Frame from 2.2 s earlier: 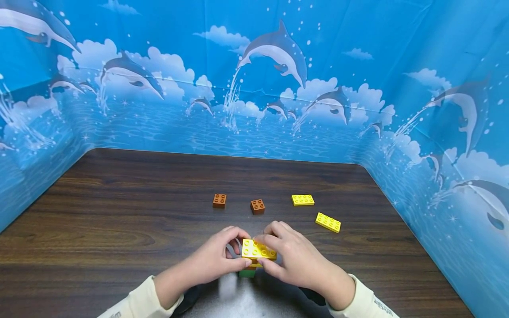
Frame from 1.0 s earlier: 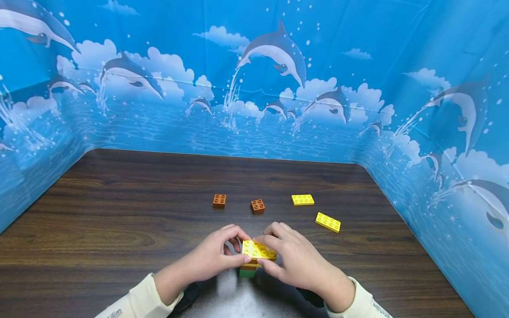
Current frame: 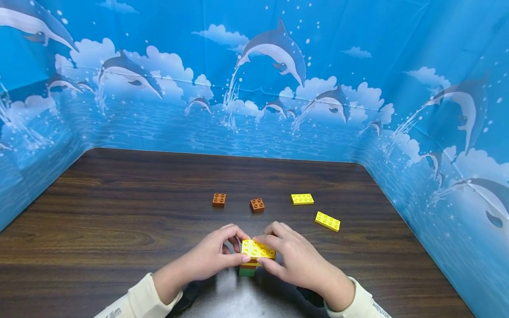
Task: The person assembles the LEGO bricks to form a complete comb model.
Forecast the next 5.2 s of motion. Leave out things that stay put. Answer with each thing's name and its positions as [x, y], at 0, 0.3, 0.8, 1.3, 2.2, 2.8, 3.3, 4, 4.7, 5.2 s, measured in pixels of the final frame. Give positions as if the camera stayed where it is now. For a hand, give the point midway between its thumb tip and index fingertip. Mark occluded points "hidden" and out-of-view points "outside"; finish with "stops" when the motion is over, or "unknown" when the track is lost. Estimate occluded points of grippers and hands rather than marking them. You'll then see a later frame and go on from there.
left hand: [244, 249] [245, 248] [245, 249] [246, 249] [217, 198] [208, 191] [212, 194] [214, 197] [214, 201] [215, 197]

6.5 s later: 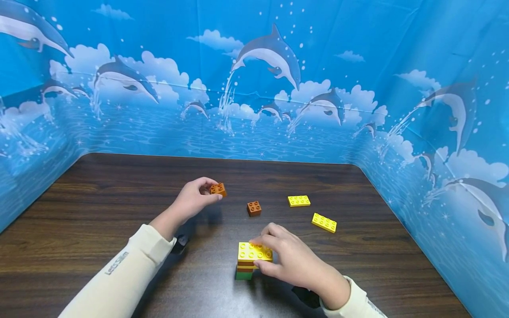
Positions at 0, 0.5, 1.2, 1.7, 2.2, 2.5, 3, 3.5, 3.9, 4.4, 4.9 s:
brown 2x2 LEGO brick: [218, 190] [221, 195] [230, 208] [238, 223] [244, 236] [244, 241] [243, 244] [245, 247] [247, 248] [248, 249] [245, 244]
left hand: [213, 191] [217, 196] [226, 209] [235, 226] [242, 238] [242, 243] [241, 247] [243, 249] [244, 251] [246, 251] [244, 247]
right hand: [247, 254] [247, 254] [247, 254] [247, 255] [247, 256] [247, 256] [246, 255] [247, 256] [248, 257] [248, 251] [242, 245]

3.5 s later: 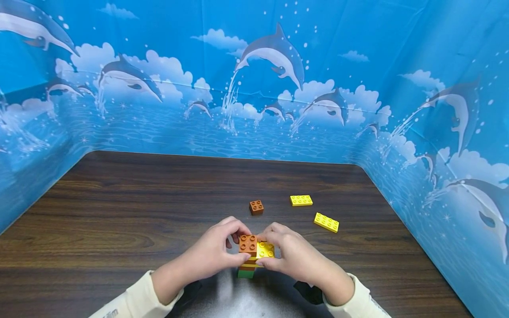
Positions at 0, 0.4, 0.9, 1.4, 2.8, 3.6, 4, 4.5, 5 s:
right hand: [250, 254] [251, 255] [250, 250] [244, 243] [248, 247] [259, 232] [279, 219] [302, 209] [315, 206]

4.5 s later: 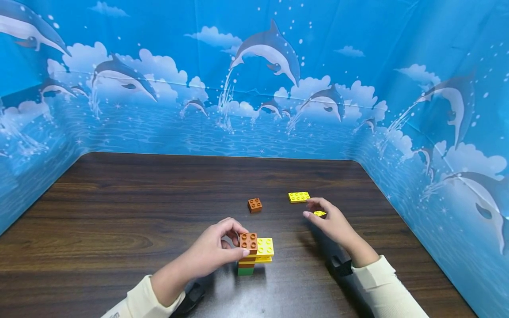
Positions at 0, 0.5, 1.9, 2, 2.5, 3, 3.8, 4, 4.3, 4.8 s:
yellow 2x4 LEGO plate: [321, 215] [321, 215] [324, 217] [325, 217] [320, 214] [307, 211] [287, 217] [283, 220] [276, 225] [270, 231]
right hand: [301, 207] [313, 204] [320, 220] [320, 220] [314, 215] [302, 212] [282, 220] [277, 224] [271, 227] [264, 232]

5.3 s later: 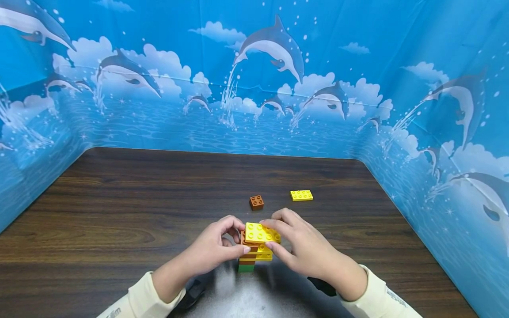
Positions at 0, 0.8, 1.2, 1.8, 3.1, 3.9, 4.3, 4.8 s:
right hand: [257, 237] [252, 239] [252, 239] [252, 240] [252, 240] [253, 224] [257, 202] [254, 195]

